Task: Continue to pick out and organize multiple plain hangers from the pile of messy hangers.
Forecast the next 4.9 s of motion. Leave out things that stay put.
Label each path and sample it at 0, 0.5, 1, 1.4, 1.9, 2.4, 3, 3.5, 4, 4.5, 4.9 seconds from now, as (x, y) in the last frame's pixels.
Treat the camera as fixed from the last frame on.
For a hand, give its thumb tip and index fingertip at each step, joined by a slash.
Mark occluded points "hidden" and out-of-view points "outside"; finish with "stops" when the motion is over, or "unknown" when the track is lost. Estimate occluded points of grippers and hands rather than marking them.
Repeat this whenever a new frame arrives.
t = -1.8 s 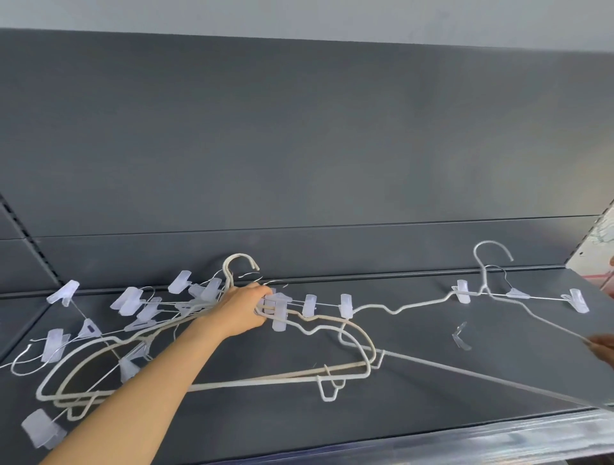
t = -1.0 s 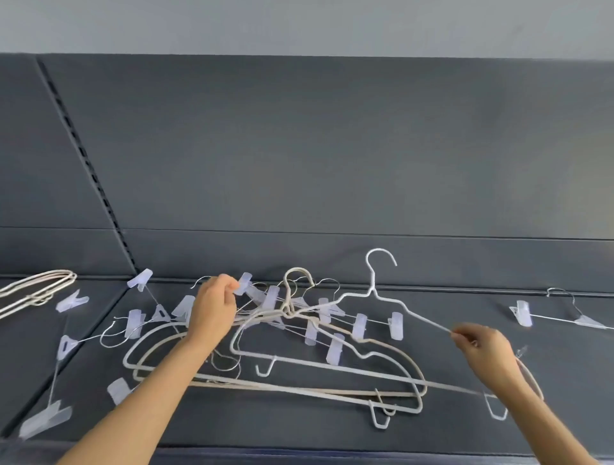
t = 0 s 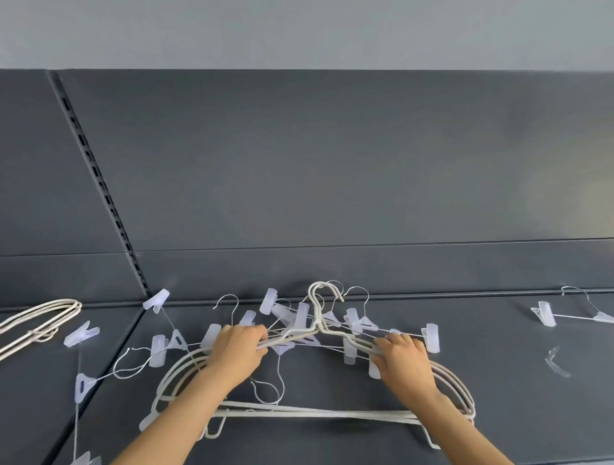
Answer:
bunch of white and beige plain hangers: (315, 372) (321, 351) (321, 337) (313, 341) (314, 380) (332, 352) (315, 352) (308, 342) (258, 382) outside outside
left hand: (265, 338)/(266, 337) (271, 317)/(278, 326) (262, 316)/(266, 317) (249, 323)/(253, 312) (250, 359)/(240, 378) (235, 362)/(223, 319) (219, 423)/(214, 402) (206, 374)/(203, 365) outside/(140, 353) outside outside
right hand: (374, 359)/(375, 354) (390, 323)/(391, 331) (394, 308)/(393, 317) (384, 314)/(377, 319) (383, 342)/(398, 365) (391, 325)/(389, 339) (378, 342)/(372, 361) (372, 321)/(375, 341) (331, 327)/(331, 347) (68, 397)/(69, 424) outside

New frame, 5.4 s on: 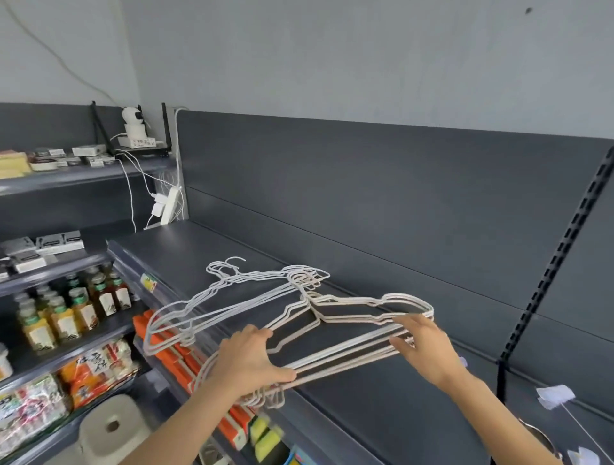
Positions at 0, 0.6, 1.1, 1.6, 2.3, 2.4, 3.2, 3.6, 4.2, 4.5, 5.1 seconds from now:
bunch of white and beige plain hangers: (317, 340) (322, 337) (273, 290) (235, 288) hidden hidden hidden hidden hidden hidden hidden
stack of white plain hangers: (235, 299) (235, 299) (235, 299) (235, 299) (234, 300) (237, 299) (219, 282) (206, 255) (225, 231) stops
left hand: (297, 372)/(273, 326) (297, 364)/(284, 338) (260, 314)/(248, 288) (221, 304)/(205, 283) (205, 277)/(199, 279) (210, 279)/(203, 284) (191, 261)/(194, 262) (187, 231)/(189, 235) (212, 210)/(209, 214) (221, 208)/(222, 212) (223, 213)/(230, 207)
right hand: (390, 333)/(389, 313) (366, 306)/(363, 296) (342, 293)/(341, 282) (304, 289)/(303, 281) (262, 271)/(265, 268) (257, 268)/(261, 263) (237, 253)/(242, 252) (228, 230)/(234, 232) (244, 222)/(246, 223) (249, 222)/(251, 221) (249, 243)/(251, 229)

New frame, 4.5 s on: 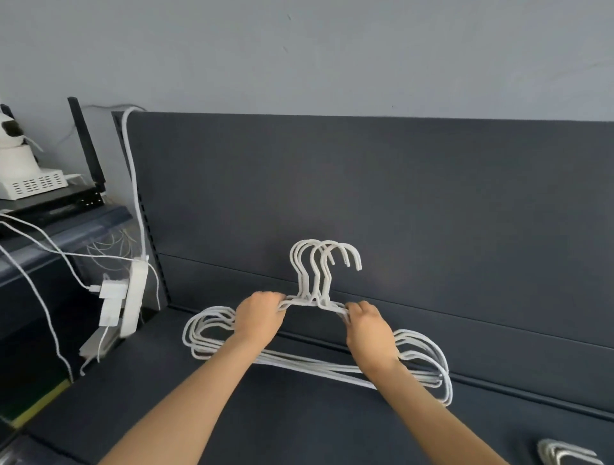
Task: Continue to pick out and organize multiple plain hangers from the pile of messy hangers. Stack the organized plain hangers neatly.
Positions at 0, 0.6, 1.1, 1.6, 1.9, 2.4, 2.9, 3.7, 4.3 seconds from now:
stack of white plain hangers: (317, 337) (317, 347) (315, 343) (314, 341) (306, 339) (263, 320) (263, 327) stops
left hand: (281, 302)/(282, 308) (285, 310)/(289, 292) (283, 315)/(282, 309) (274, 317)/(280, 289) (259, 315)/(270, 307) (221, 297)/(230, 284) (223, 300)/(234, 275) (235, 324)/(224, 285) (403, 442)/(395, 395)
right hand: (352, 320)/(350, 316) (359, 358)/(352, 329) (345, 349)/(347, 319) (355, 361)/(348, 326) (350, 368)/(337, 334) (296, 340)/(286, 310) (294, 345)/(294, 310) (302, 359)/(316, 324) outside/(517, 435)

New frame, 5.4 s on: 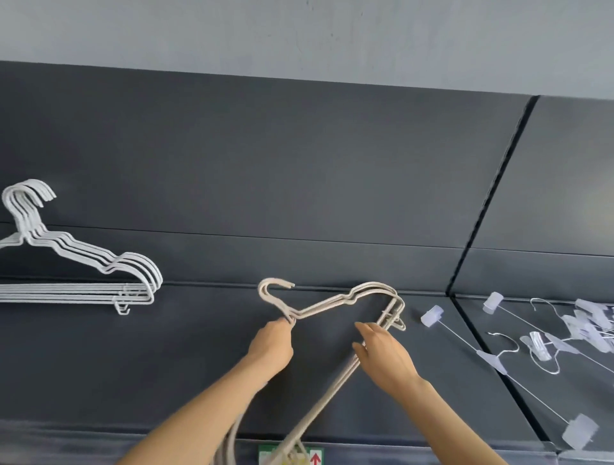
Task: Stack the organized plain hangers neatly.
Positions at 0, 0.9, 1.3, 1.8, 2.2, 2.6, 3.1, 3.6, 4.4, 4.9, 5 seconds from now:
stack of beige plain hangers: (312, 355) (299, 319) (312, 321) (310, 323) (274, 328) (159, 320) (64, 301) (81, 298) (76, 301) (66, 301) (66, 301)
left hand: (276, 338)/(285, 330) (256, 285)/(260, 268) (263, 293)/(265, 264) (257, 302)/(262, 272) (207, 310)/(219, 293) (47, 302)/(67, 286) outside outside outside outside (9, 314)/(15, 283)
right hand: (357, 337)/(358, 328) (347, 316)/(343, 298) (355, 323)/(350, 293) (363, 349)/(350, 309) (329, 353)/(313, 319) (181, 307)/(169, 281) (60, 281)/(53, 262) (80, 288)/(80, 256) (78, 312)/(82, 275) (95, 329)/(102, 291) (105, 336)/(113, 301)

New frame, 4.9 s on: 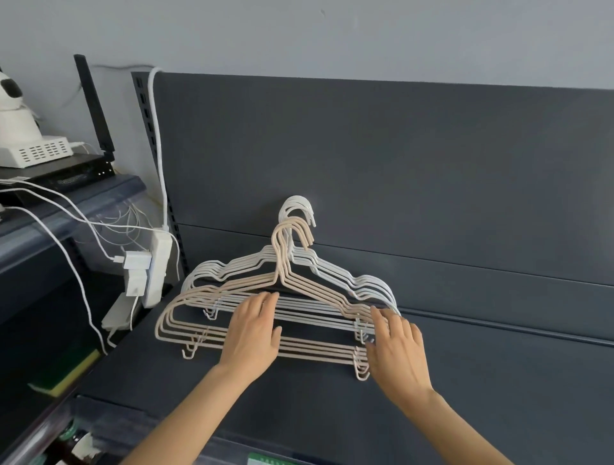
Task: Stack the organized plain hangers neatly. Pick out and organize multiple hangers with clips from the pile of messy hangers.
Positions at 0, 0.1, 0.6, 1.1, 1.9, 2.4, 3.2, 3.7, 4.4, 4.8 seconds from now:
left hand: (277, 339)/(272, 302) (305, 340)/(299, 306) (517, 440)/(496, 402) outside outside outside outside outside outside outside
right hand: (373, 365)/(374, 322) (391, 376)/(392, 337) outside outside outside outside outside outside outside outside

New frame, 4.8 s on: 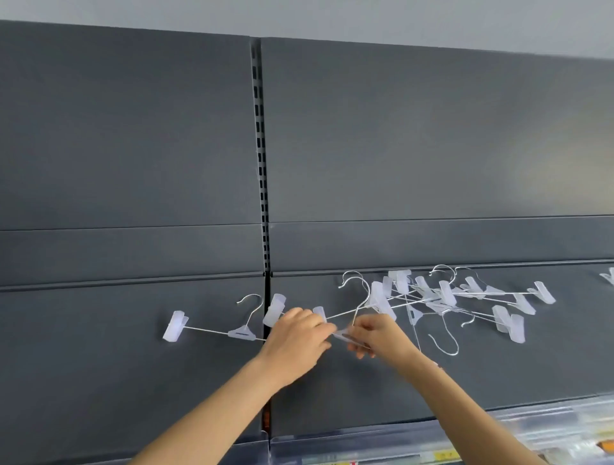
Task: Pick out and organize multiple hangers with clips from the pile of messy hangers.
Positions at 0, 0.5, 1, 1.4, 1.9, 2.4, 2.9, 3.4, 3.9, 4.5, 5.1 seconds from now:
wire hanger with clips: (347, 337) (347, 347) (360, 346) (292, 347) (290, 337) stops
wire hanger with clips: (365, 306) (365, 306) (365, 306) (365, 306) (365, 306) (365, 306) (360, 304) (365, 301) (368, 300) (366, 297) (352, 300)
wire hanger with clips: hidden (431, 300) (431, 300) (431, 300) (431, 300) (431, 300) (431, 300) (431, 300) (428, 300) (463, 303) (482, 301)
left hand: (326, 347)/(327, 340) (353, 338)/(351, 335) (364, 331)/(360, 343) (294, 338)/(288, 350) (299, 326)/(283, 325) (375, 309)/(369, 309) (404, 306)/(398, 292) (358, 305)/(354, 307) (343, 297)/(348, 304) (336, 290)/(341, 299) (321, 291)/(324, 303)
right hand: (350, 330)/(354, 343) (425, 354)/(419, 360) (420, 343)/(437, 348) (455, 351)/(451, 357) (411, 330)/(408, 326) (468, 338)/(459, 336) (459, 347)/(461, 355) (444, 321)/(439, 317) (377, 316)/(386, 287) (406, 303)/(407, 273) (428, 297)/(430, 269)

